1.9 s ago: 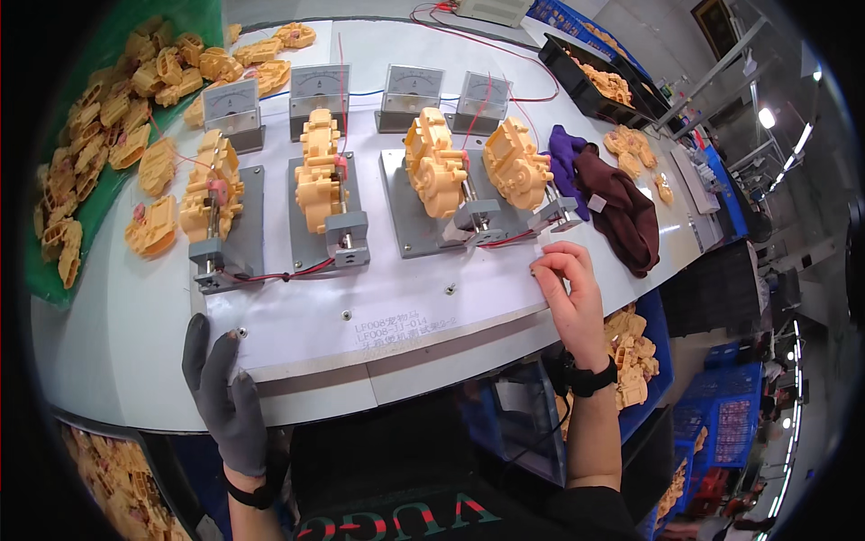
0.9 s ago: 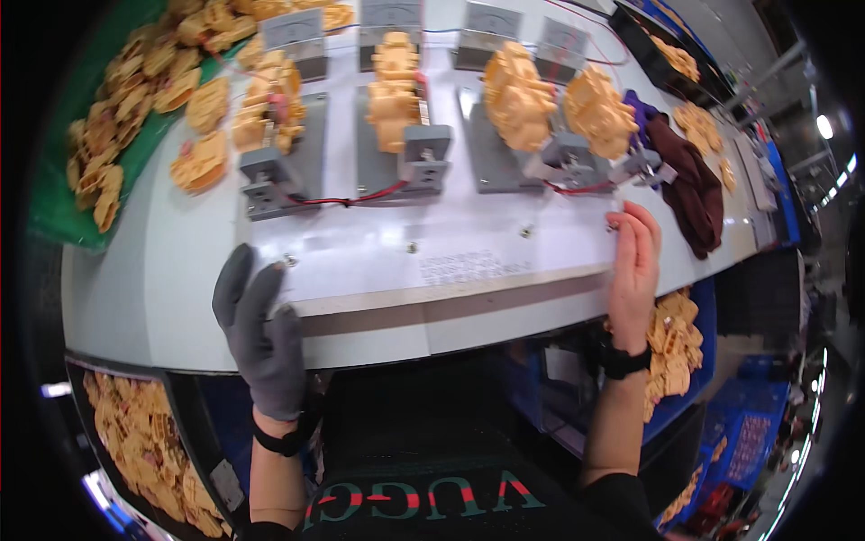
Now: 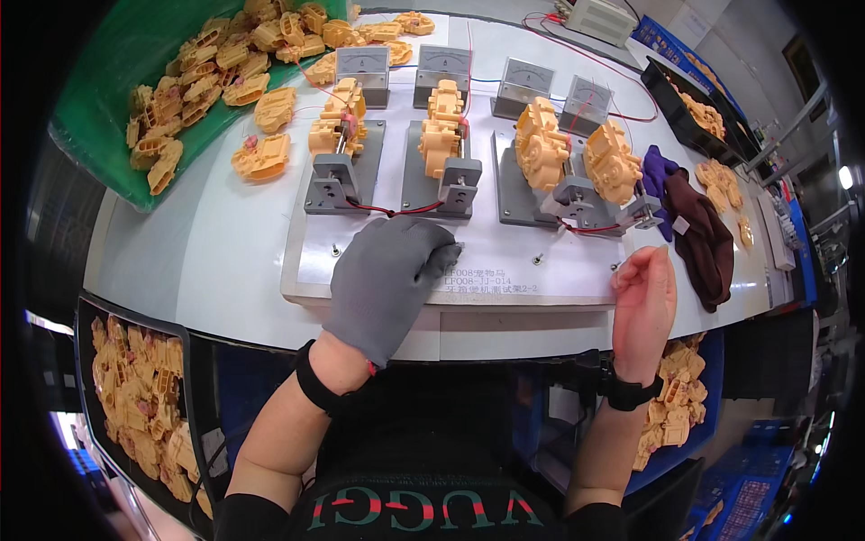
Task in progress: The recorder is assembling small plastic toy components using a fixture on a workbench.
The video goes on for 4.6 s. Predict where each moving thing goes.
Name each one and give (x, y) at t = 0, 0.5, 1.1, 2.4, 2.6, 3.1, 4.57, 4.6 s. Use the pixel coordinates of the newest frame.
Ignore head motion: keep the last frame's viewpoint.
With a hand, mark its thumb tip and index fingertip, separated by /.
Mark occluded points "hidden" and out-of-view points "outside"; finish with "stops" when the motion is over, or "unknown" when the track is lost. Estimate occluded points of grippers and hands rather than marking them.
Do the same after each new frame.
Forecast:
left hand: (450, 254)/(441, 245) (258, 210)/(274, 190) (301, 217)/(311, 208) (319, 200)/(315, 203) unknown
right hand: (664, 253)/(637, 260) (656, 247)/(631, 251) (635, 246)/(613, 250) (617, 211)/(599, 221) (612, 209)/(601, 228) (600, 218)/(604, 235) (597, 241)/(606, 228) (597, 241)/(606, 229)

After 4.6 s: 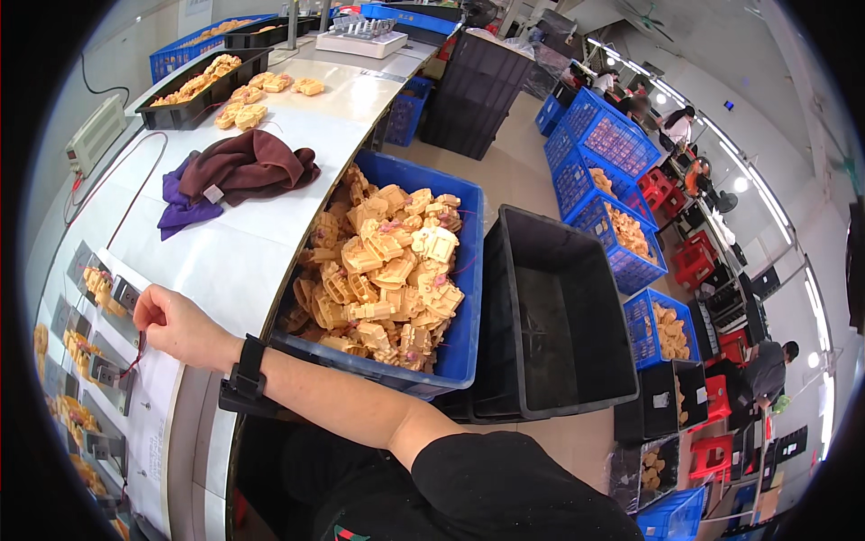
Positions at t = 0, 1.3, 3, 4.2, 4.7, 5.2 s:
right hand: (152, 336)/(143, 325) (146, 311)/(139, 315) unknown

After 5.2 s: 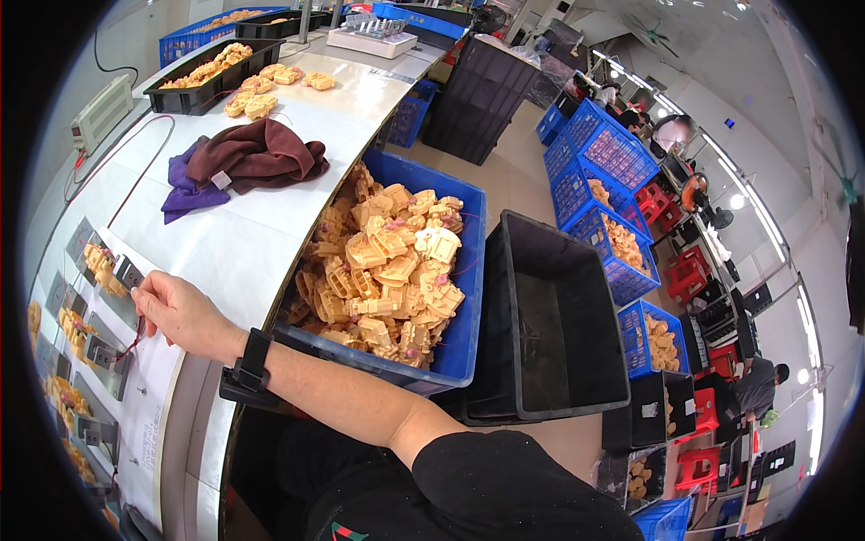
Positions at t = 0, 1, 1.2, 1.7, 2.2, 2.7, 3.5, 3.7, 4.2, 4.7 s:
left hand: (128, 507)/(132, 508) (128, 507)/(133, 508) (129, 508)/(132, 508) (129, 509)/(132, 507) (132, 510)/(133, 509) (139, 522)/(132, 516) (153, 502)/(149, 501) (152, 499)/(148, 499) (152, 522)/(140, 513) unknown

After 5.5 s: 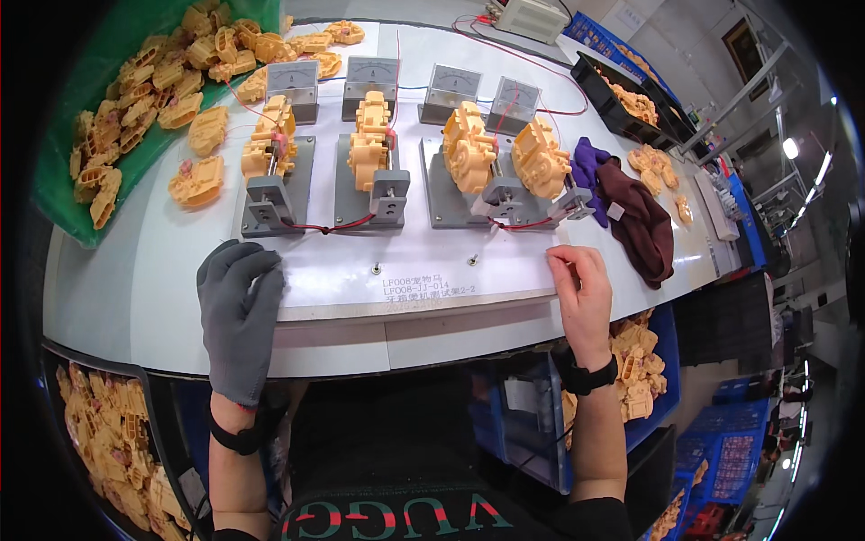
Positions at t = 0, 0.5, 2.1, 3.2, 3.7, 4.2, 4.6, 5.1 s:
left hand: (268, 280)/(267, 264) (255, 280)/(252, 263) (229, 255)/(234, 231) (232, 260)/(237, 239) (242, 261)/(246, 239) (259, 259)/(249, 245) (257, 256)/(248, 241) (265, 253)/(255, 238)
right hand: (556, 263)/(555, 253) (462, 270)/(467, 254) (362, 267)/(369, 267) (366, 266)/(375, 265) (375, 268)/(385, 267) (358, 263)/(371, 265) (351, 257)/(362, 259) (360, 252)/(366, 257)

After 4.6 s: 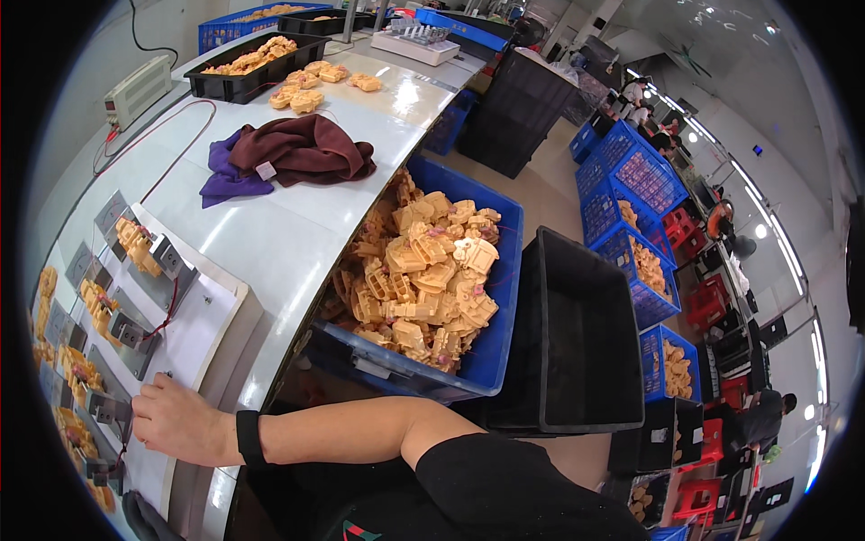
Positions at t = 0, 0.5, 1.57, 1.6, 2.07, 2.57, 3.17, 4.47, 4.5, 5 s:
left hand: (139, 498)/(133, 494) (138, 492)/(132, 488) (159, 495)/(148, 489) stops
right hand: (154, 442)/(157, 437) (153, 434)/(158, 433) (169, 431)/(160, 425) (169, 431)/(160, 425) unknown

